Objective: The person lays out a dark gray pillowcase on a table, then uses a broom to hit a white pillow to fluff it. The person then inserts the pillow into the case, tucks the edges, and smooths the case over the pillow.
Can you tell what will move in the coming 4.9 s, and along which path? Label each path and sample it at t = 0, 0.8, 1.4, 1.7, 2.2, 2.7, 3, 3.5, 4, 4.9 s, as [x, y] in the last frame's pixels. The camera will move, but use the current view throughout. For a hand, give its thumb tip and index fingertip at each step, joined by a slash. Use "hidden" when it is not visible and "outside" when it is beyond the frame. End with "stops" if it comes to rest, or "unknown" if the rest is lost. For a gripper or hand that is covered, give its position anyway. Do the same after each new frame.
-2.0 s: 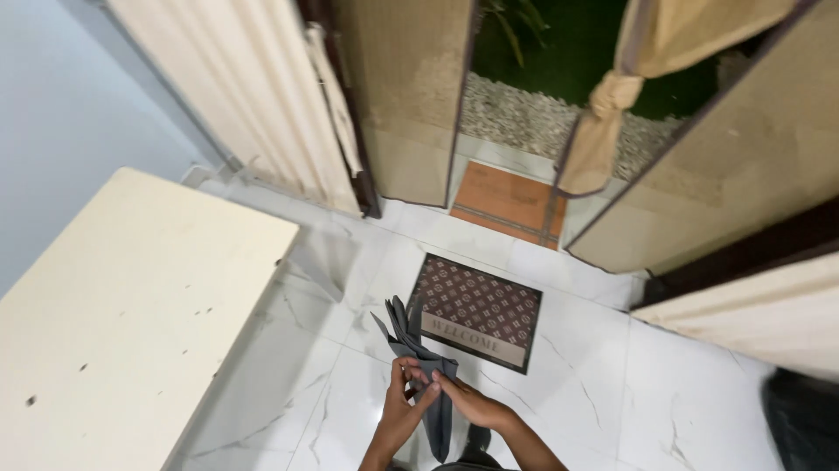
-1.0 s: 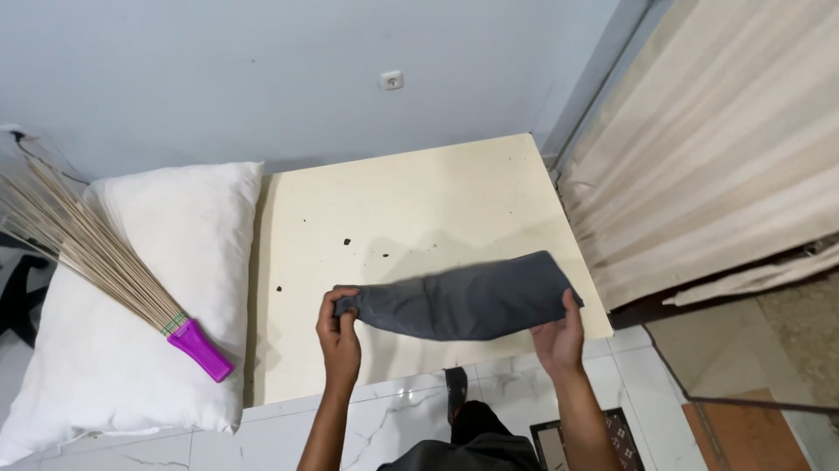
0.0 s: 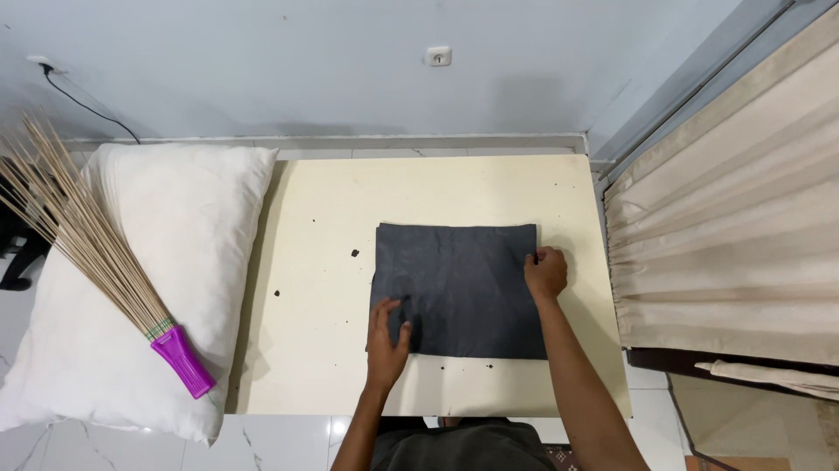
dark gray pillowcase: [459, 290] [453, 290] [468, 232] [460, 265] [461, 267] [462, 269] [458, 271] [488, 271] [493, 277] [483, 289]
left hand: [405, 323]/[397, 302] [368, 321]/[382, 300] [288, 240]/[308, 220] [374, 360]/[381, 349] [392, 365]/[374, 359] [406, 355]/[398, 356] [427, 345]/[428, 343] [391, 373]/[378, 364] [366, 364]/[361, 365] [339, 380]/[331, 377]
right hand: [525, 258]/[536, 254] [512, 332]/[509, 319] [711, 281]/[698, 273] [579, 361]/[566, 352] [462, 366]/[461, 354] [420, 380]/[418, 345] [453, 336]/[455, 328] [642, 319]/[638, 314] [647, 331]/[646, 328] [643, 341]/[680, 336]

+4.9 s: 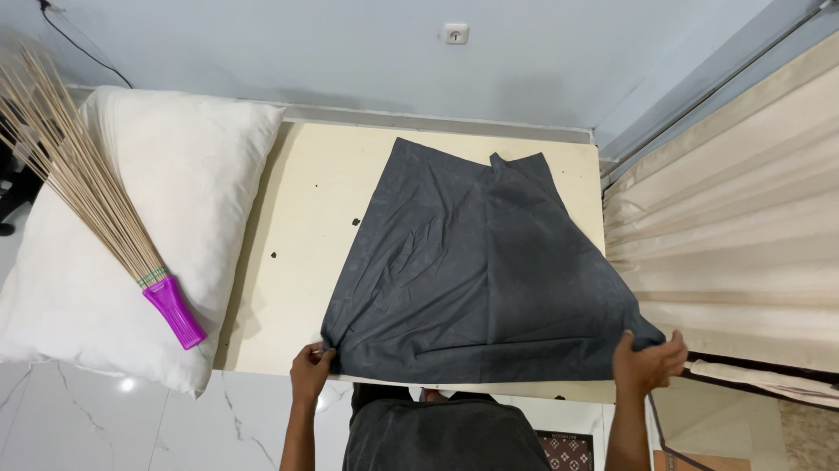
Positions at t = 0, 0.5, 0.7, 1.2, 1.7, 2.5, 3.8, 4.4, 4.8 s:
dark gray pillowcase: [482, 272] [511, 266] [520, 269] [524, 293] [525, 267] [463, 135] [448, 242] [447, 236] [444, 234]
left hand: [332, 350]/[324, 347] [449, 306]/[453, 297] [414, 265]/[413, 245] [437, 279]/[450, 255] [409, 207]/[398, 205] [293, 173]/[268, 157] [360, 239]/[343, 217] [354, 277]/[338, 251] [353, 285]/[333, 259]
right hand: [634, 334]/[671, 332] [468, 323]/[468, 315] [480, 358]/[478, 353] [574, 433]/[567, 414] [605, 201]/[601, 194] [678, 223]/[658, 225] [523, 229]/[539, 209] [527, 259]/[539, 244] [523, 284]/[536, 269]

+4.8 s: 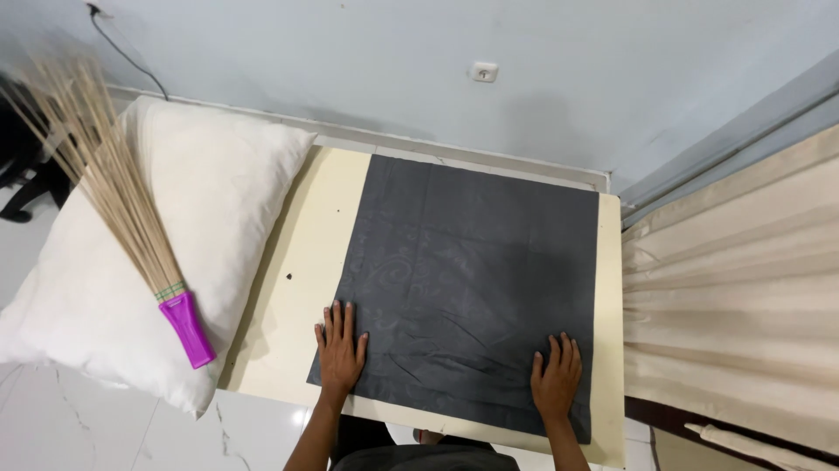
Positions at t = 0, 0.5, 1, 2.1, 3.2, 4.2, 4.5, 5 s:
dark gray pillowcase: [461, 290] [379, 213] stops
white pillow: [168, 249] [168, 249] [180, 245] [191, 258] [439, 315] [445, 311] [448, 315] [447, 301]
stick broom with purple handle: [131, 222] [131, 222] [122, 197] [201, 184] [502, 347] outside outside [379, 397]
left hand: [364, 333]/[347, 304] [154, 335]/[88, 356] [147, 301]/[110, 334] [141, 332]/[129, 337] [328, 271]/[322, 251] [345, 342]/[342, 306] [347, 341]/[347, 308] [339, 348]/[336, 317]
right hand: [538, 351]/[552, 337] [350, 280]/[348, 275] [221, 279]/[240, 249] [255, 261]/[274, 244] [433, 427]/[457, 423] outside outside [327, 439]/[390, 447]

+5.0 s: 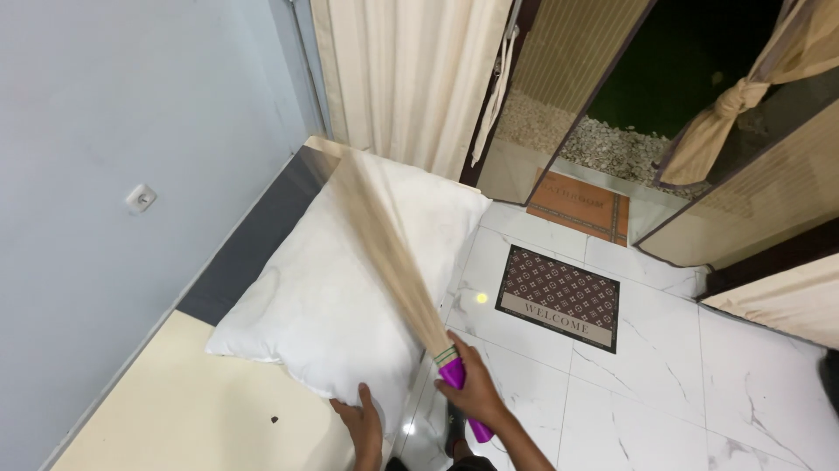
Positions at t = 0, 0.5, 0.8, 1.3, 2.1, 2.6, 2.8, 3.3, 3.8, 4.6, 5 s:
white pillow: [351, 275] [353, 279] [357, 284] [359, 290] [360, 287] [359, 289] [359, 287] [358, 286] [362, 283] [362, 278] [370, 275]
stick broom with purple handle: [406, 288] [375, 305] [379, 297] [379, 301] [379, 296] [376, 296] [375, 295] [374, 294] [381, 296] [330, 312] [544, 286]
left hand: [362, 385]/[331, 393] [400, 389]/[342, 395] [402, 392]/[342, 397] [401, 396]/[342, 399] [401, 395]/[341, 396] [399, 396]/[340, 399] [398, 397]/[340, 399] [396, 393]/[339, 395] [400, 390]/[338, 389] [376, 391]/[344, 380] [381, 389]/[347, 378]
right hand: [436, 386]/[451, 329] [415, 419]/[409, 365] [510, 361]/[470, 334] [546, 371]/[481, 333] [578, 379]/[492, 326] [581, 382]/[498, 330] [492, 416]/[500, 335] [499, 424]/[516, 337] [410, 417]/[420, 393] [441, 412]/[456, 395] [541, 354]/[544, 378]

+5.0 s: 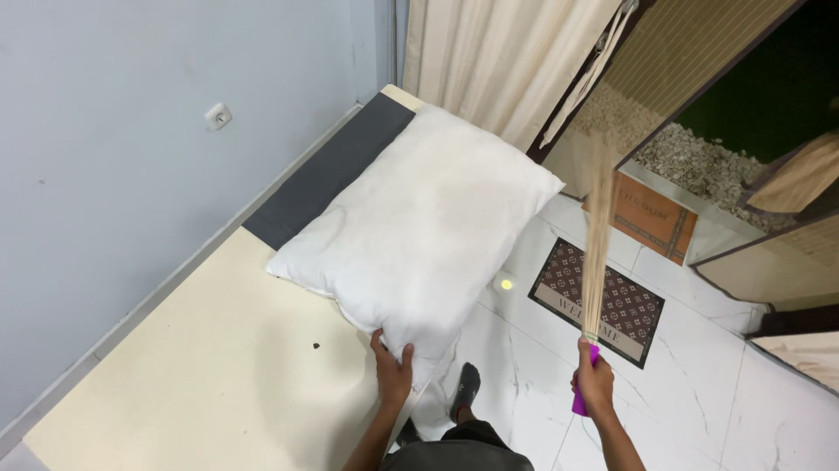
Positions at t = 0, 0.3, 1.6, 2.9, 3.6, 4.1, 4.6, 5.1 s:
stick broom with purple handle: [595, 275] [491, 252] [586, 277] [513, 131] [515, 171] [614, 141] [320, 371] [375, 381]
left hand: [411, 344]/[379, 328] [408, 341]/[378, 327] [406, 344]/[376, 329] [402, 352]/[369, 340] [404, 346]/[364, 340] [398, 355]/[363, 354] outside outside
right hand: [578, 342]/[575, 366] [525, 368]/[540, 351] [565, 337]/[555, 365] [564, 231]/[570, 242] [554, 222]/[568, 242] [595, 164]/[575, 179] [448, 448]/[452, 430] [456, 447]/[470, 439]

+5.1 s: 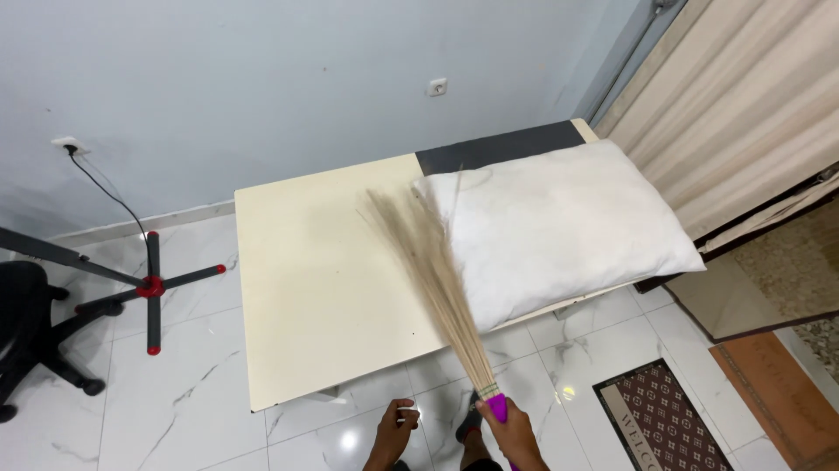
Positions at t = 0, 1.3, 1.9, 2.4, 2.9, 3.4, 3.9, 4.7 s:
white pillow: [553, 230] [562, 220] [545, 231] [542, 228] [539, 221] [542, 220] [552, 226] [564, 218]
stick broom with purple handle: [448, 314] [501, 172] [686, 131] [639, 166] [680, 215] [691, 283] [717, 275] [342, 281]
left hand: [416, 412]/[412, 405] [522, 260]/[507, 233] [513, 271]/[500, 245] [513, 270]/[500, 245] [512, 266]/[499, 239] [512, 263]/[498, 237] [506, 259]/[491, 235] [363, 319]/[360, 326]
right hand: [478, 402]/[489, 410] [619, 280]/[633, 272] [719, 251]/[725, 258] [706, 274]/[718, 278] [704, 327]/[713, 330] [700, 385]/[705, 393] [692, 375]/[690, 389] [531, 218]/[534, 212]

